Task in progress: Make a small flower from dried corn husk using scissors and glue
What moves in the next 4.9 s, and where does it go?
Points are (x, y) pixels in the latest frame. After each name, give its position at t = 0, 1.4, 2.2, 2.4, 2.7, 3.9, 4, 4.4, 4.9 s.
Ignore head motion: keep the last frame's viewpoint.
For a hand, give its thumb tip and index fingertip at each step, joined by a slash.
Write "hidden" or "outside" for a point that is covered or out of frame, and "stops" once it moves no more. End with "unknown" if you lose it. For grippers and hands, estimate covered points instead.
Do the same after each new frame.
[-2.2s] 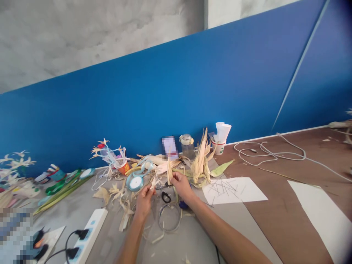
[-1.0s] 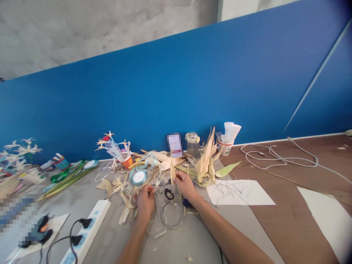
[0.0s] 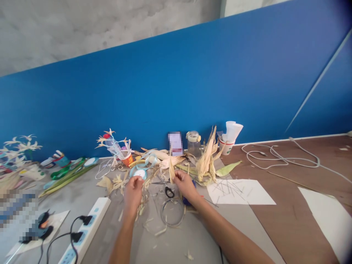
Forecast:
dried corn husk strip: (172, 170) (156, 183) (153, 183) (150, 183) (160, 169) (155, 166) (154, 166) (161, 169) (162, 171)
black-handled scissors: (169, 191) (169, 191) (169, 191) (169, 191) (169, 191) (169, 191) (167, 189) (169, 187) (179, 175)
right hand: (174, 178)/(173, 179) (153, 192)/(152, 192) (150, 191)/(153, 190) (148, 193)/(150, 192) (159, 178)/(159, 181) (172, 189)/(173, 180) (171, 192)/(172, 183) (171, 186)/(170, 185) (184, 181)/(179, 176)

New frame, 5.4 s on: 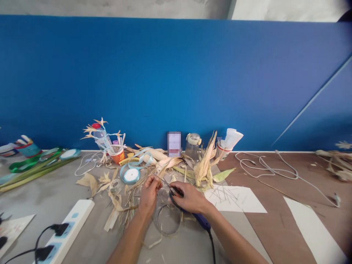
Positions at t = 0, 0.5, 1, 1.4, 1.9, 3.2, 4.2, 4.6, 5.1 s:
dried corn husk strip: (162, 174) (166, 174) (165, 175) (165, 176) (165, 178) (165, 181) stops
black-handled scissors: (173, 189) (181, 183) (182, 182) (183, 182) (182, 184) (183, 188) (173, 191) stops
left hand: (160, 178)/(159, 182) (162, 179)/(160, 180) (162, 180)/(162, 178) (161, 178)/(161, 182) (161, 178)/(160, 182) (157, 177)/(155, 177) (153, 174)/(152, 175) (153, 175)/(153, 174) (152, 176)/(154, 168)
right hand: (175, 197)/(169, 190) (178, 192)/(172, 184) (181, 190)/(173, 181) (181, 192)/(172, 183) (181, 192)/(173, 187) (184, 195)/(175, 190) (183, 200)/(174, 201) (184, 201)/(174, 200) (182, 199)/(175, 197)

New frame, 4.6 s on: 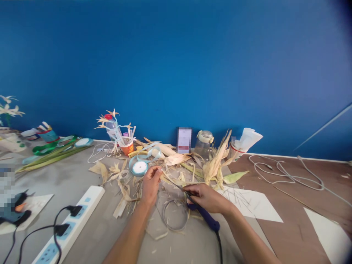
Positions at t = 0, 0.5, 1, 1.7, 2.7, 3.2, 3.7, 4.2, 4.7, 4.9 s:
left hand: (161, 169)/(161, 169) (161, 170)/(162, 163) (162, 170)/(161, 165) (165, 175)/(164, 168) (167, 178)/(168, 171) (167, 174)/(166, 167) (167, 173)/(161, 162) (168, 173)/(162, 162) (167, 173)/(166, 168) (165, 172)/(163, 166)
right hand: (192, 199)/(181, 196) (191, 197)/(182, 194) (188, 198)/(181, 196) (188, 197)/(179, 192) (189, 197)/(183, 195) (188, 195)/(183, 192) (186, 197)/(179, 192) (185, 197)/(178, 192) (186, 190)/(181, 185) (187, 194)/(184, 194)

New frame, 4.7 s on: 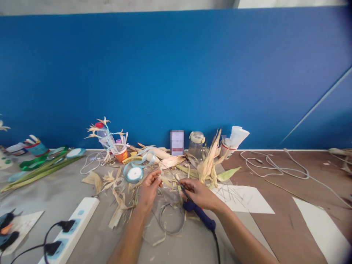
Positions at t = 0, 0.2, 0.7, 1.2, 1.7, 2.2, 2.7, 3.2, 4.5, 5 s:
right hand: (181, 192)/(176, 187) (181, 197)/(179, 196) (182, 199)/(180, 200) (180, 200)/(177, 200) (182, 197)/(178, 198) (181, 200)/(177, 197) (182, 200)/(178, 200) (182, 200)/(179, 200) (184, 199)/(178, 198) (183, 191)/(180, 182)

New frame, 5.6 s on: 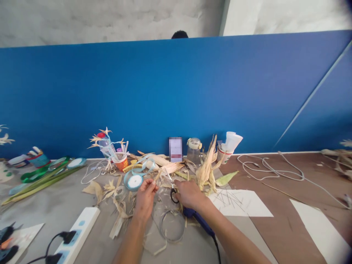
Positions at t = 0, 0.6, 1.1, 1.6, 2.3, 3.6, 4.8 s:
dried corn husk strip: (157, 177) (155, 175) (162, 175) (159, 175) hidden (172, 184) (169, 183)
black-handled scissors: (174, 190) (167, 194) (168, 194) (176, 179) stops
left hand: (156, 181)/(153, 182) (156, 179)/(153, 179) (164, 180)/(160, 180) (160, 181)/(156, 181) unknown
right hand: (176, 194)/(176, 186) (171, 188)/(169, 186) (170, 188)/(168, 187) (171, 185)/(174, 174) (170, 183)/(174, 172) (176, 183)/(174, 173) (175, 183)/(173, 172)

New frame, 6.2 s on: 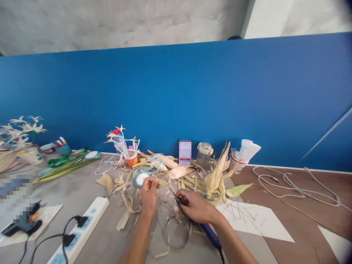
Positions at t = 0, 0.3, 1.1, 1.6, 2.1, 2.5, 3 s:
dried corn husk strip: (163, 183) (163, 182) (161, 182) (160, 181) (158, 180) stops
right hand: (178, 208)/(177, 202) (173, 207)/(173, 202) (170, 205)/(170, 201) (170, 206)/(170, 202) (171, 207)/(171, 205) stops

